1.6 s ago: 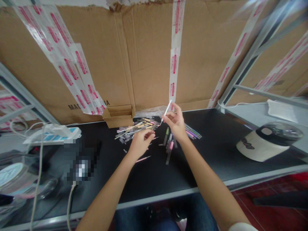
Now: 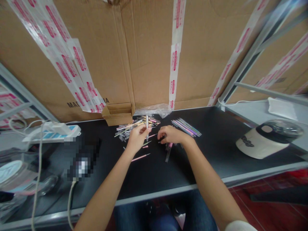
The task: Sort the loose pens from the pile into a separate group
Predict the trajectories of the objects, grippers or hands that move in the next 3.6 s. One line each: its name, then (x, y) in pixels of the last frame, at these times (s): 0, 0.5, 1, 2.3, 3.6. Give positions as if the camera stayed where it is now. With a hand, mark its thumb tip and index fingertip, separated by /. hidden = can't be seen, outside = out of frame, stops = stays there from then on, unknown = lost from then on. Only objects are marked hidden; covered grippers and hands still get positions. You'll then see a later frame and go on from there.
clear pen with white grip: (147, 126) (143, 125) (141, 125) (139, 124) (142, 126)
right hand: (162, 142)/(159, 141) (159, 139)/(158, 141) (151, 129)/(151, 126) (160, 130)/(158, 127) (149, 126)/(145, 125)

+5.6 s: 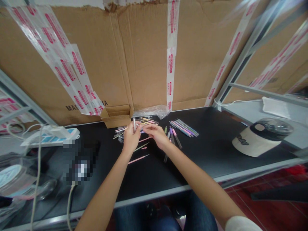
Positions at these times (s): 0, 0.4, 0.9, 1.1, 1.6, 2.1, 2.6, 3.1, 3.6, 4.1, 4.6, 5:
clear pen with white grip: (134, 125) (137, 125) (138, 126) (136, 126) (146, 129) (149, 131) stops
small pen end piece: (142, 129) (143, 128) (144, 127) (143, 127) (150, 121) (154, 123) (155, 124) (155, 124) hidden hidden hidden hidden
left hand: (142, 125)/(141, 124) (144, 126)/(145, 125) (143, 126)/(145, 122) (142, 125)/(143, 123) (147, 128)/(148, 129) (150, 128)/(152, 132) (153, 131)/(152, 132) (154, 131)/(153, 132) (153, 131)/(154, 135) (151, 132)/(154, 130) (150, 131)/(153, 134) (150, 132)/(152, 131)
right hand: (143, 130)/(145, 129) (143, 131)/(144, 129) (144, 130)/(146, 128) (144, 130)/(145, 128) (153, 122)/(151, 120) (154, 123)/(155, 121) (156, 124)/(155, 122) (155, 123)/(155, 123) (154, 125)/(154, 125) (151, 126)/(153, 129) (153, 124)/(152, 128) (152, 126)/(154, 131)

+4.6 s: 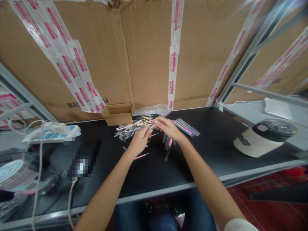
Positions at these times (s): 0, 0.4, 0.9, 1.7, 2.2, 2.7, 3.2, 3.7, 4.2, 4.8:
clear pen with white grip: (151, 128) (150, 128) (151, 129) (151, 130) (150, 129) (152, 131) (148, 139) (152, 139) (151, 135) (153, 130)
left hand: (151, 130)/(154, 132) (152, 130)/(153, 129) (152, 131)/(155, 133) (154, 132)/(157, 127) (152, 130)/(155, 133) (154, 131)/(156, 133) (156, 134)/(158, 137) (158, 136)/(161, 137) (153, 136)/(153, 142) (153, 133)/(152, 140)
right hand: (155, 122)/(153, 127) (154, 124)/(155, 129) (155, 125)/(154, 125) (152, 124)/(160, 134) (154, 127)/(153, 127) (153, 126)/(155, 128) (155, 127)/(156, 127) (158, 122)/(159, 124) stops

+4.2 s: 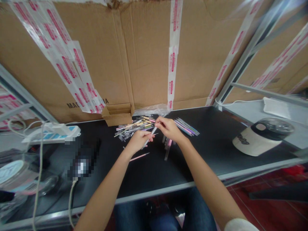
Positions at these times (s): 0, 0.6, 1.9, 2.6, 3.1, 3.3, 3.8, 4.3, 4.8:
clear pen with white grip: (151, 135) (153, 130) (156, 126) (164, 125) stops
left hand: (153, 136)/(153, 142) (153, 133)/(152, 139) (148, 126)/(151, 125) (141, 123)/(145, 124) stops
right hand: (155, 124)/(157, 127) (156, 121)/(158, 125) (158, 117)/(157, 121) (178, 109)/(174, 122) (176, 111)/(173, 122) stops

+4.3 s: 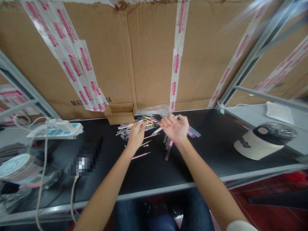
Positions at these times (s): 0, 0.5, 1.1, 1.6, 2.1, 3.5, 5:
clear pen with white grip: (165, 126) (164, 126) (165, 126) (165, 124) (165, 125) (183, 122) hidden
right hand: (179, 115)/(177, 123) (180, 114)/(177, 123) (180, 113)/(178, 123) (179, 111)/(176, 121) (181, 112)/(179, 123) (186, 125)/(183, 119) (167, 149)/(160, 147)

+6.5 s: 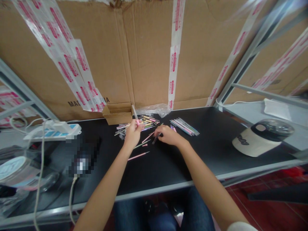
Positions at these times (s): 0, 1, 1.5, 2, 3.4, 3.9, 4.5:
clear pen barrel with pink grip: (136, 117) (141, 118) (148, 123) (155, 129) (133, 119) (137, 121) (157, 130)
pink pen refill: (139, 156) (139, 156) (139, 156) (139, 156) (136, 159) (151, 124) (170, 112)
pink pen refill: (148, 137) (148, 138) (156, 123) (160, 121) (148, 136) (148, 136) hidden
left hand: (142, 124)/(142, 123) (146, 125)/(144, 126) (155, 131)/(154, 132) (153, 134)/(156, 136) (134, 116)/(138, 120) (140, 120)/(141, 120) (157, 138)/(157, 137)
right hand: (160, 137)/(155, 138) (159, 137)/(156, 141) (160, 121)/(157, 122) (162, 119)/(161, 117) (141, 155)/(140, 157) (156, 130)/(153, 128) (165, 118)/(178, 100)

